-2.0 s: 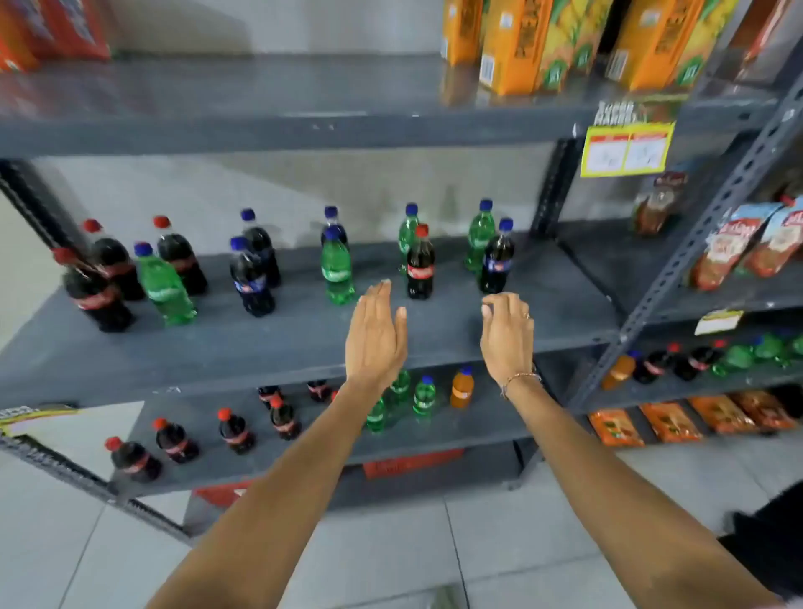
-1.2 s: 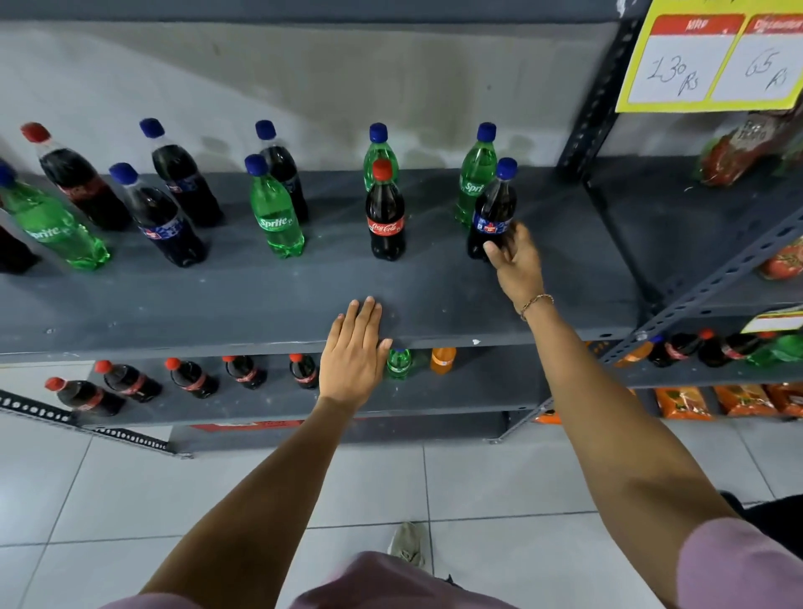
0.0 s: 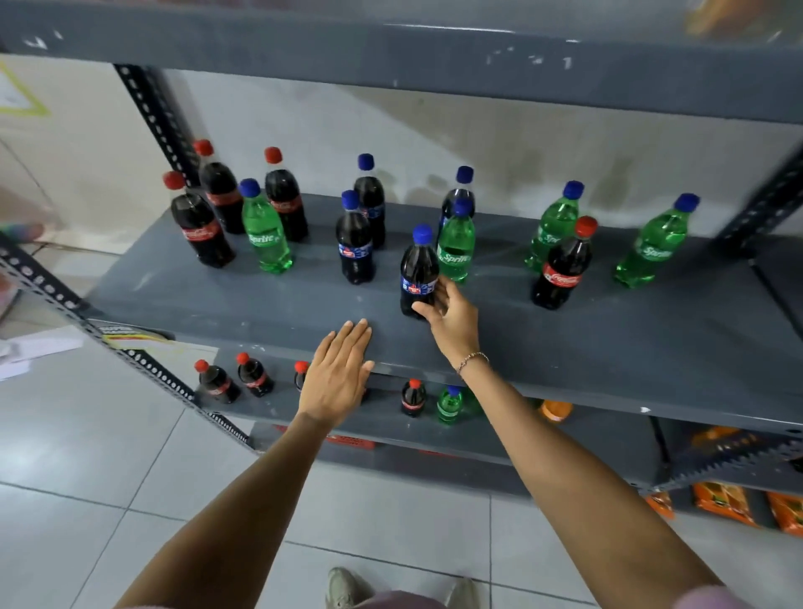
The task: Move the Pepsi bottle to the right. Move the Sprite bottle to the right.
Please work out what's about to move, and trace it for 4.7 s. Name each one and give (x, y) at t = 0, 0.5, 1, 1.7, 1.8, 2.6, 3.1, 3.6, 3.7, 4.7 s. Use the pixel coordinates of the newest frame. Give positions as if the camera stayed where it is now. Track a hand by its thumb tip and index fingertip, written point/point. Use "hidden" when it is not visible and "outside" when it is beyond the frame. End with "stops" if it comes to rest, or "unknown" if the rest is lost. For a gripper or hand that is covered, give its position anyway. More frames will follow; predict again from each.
Pepsi bottle with blue cap: (419, 275) (406, 263) (406, 263) (406, 263) (406, 263) (406, 263) (406, 263) (407, 262) (408, 260) (457, 247)
green Sprite bottle: (455, 244) (455, 244) (456, 257) (614, 322) (651, 321) (668, 280) stops
left hand: (368, 357)/(362, 334) (367, 354)/(362, 336) (366, 354)/(361, 331) (523, 391)/(513, 359) (531, 388)/(515, 358) (530, 382)/(513, 358) (420, 362)/(401, 338) (370, 355)/(358, 334) stops
right hand: (415, 308)/(428, 280) (444, 285)/(463, 277) (444, 284)/(468, 262) (601, 348)/(630, 320) (633, 349)/(662, 321) (647, 317)/(679, 293) (535, 347)/(528, 343) (397, 303)/(422, 275) (397, 298)/(417, 274) (465, 294)/(476, 280)

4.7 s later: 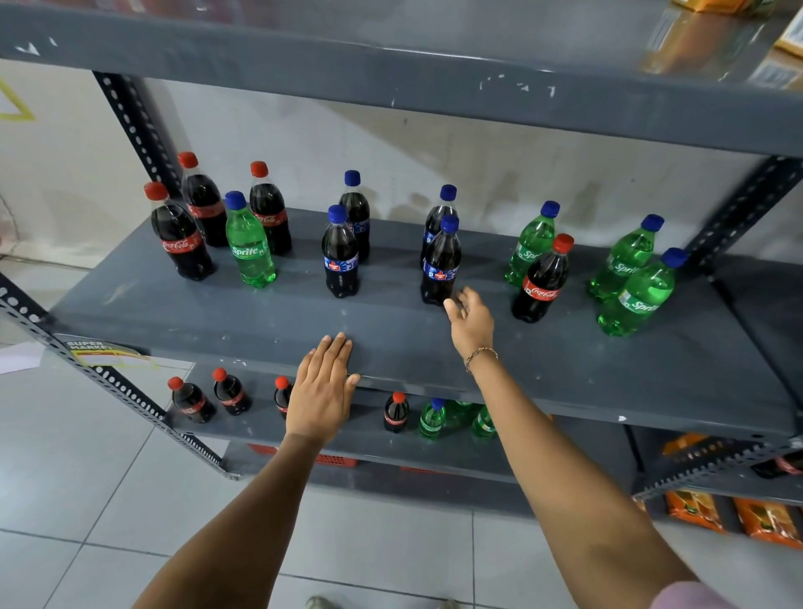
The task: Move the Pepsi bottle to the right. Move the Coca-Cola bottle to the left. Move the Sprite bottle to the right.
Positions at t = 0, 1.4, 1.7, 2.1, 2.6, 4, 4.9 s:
Coca-Cola bottle with red cap: (542, 281) (415, 316) (295, 304) (208, 269) stops
green Sprite bottle: (248, 242) (248, 242) (248, 242) (248, 242) (249, 240) (536, 285) (538, 275)
left hand: (353, 368)/(342, 346) (275, 356)/(264, 333) (194, 342)/(189, 324) (186, 344)/(186, 324) (185, 342)/(187, 324) (396, 372)/(382, 352) (389, 372)/(378, 350)
right hand: (450, 308)/(461, 294) (409, 347)/(423, 322) (300, 336)/(315, 311) (214, 300)/(232, 277) (240, 277)/(270, 249) (523, 314)/(543, 291) (521, 316)/(548, 303)

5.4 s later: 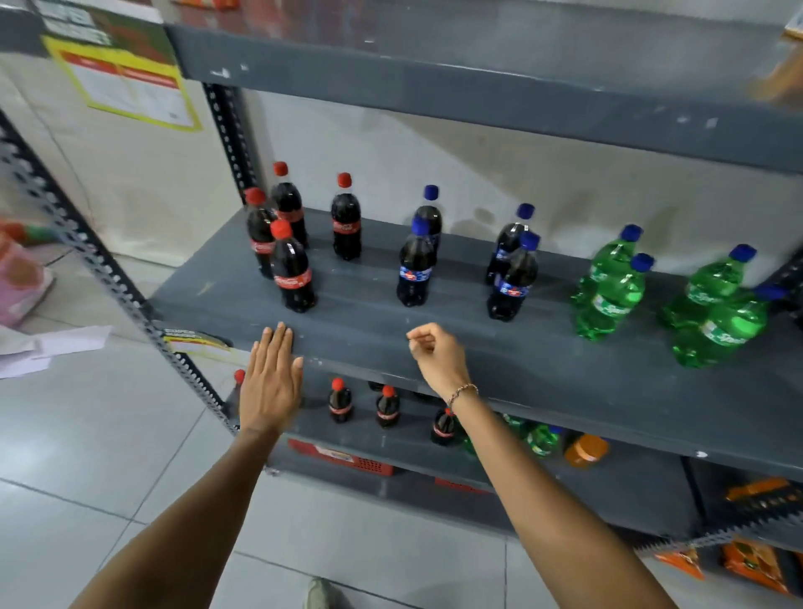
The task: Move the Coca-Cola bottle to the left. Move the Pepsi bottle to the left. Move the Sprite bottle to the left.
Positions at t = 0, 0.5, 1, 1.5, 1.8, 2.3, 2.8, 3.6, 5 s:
Coca-Cola bottle with red cap: (291, 269) (290, 268) (329, 257) (331, 248) stops
left hand: (297, 351)/(283, 338) (271, 343)/(268, 322) (269, 342)/(268, 320) (284, 280)/(254, 253) (285, 269)/(264, 251) (275, 281)/(256, 278) (341, 281)/(321, 263) (417, 303)/(388, 278) (506, 316)/(484, 292)
right hand: (413, 343)/(405, 339) (280, 309)/(313, 279) (323, 294)/(342, 270) (319, 288)/(346, 260) (323, 285)/(344, 261) (357, 308)/(379, 297) (394, 300)/(420, 285) (494, 316)/(533, 303) (582, 337)/(609, 321)

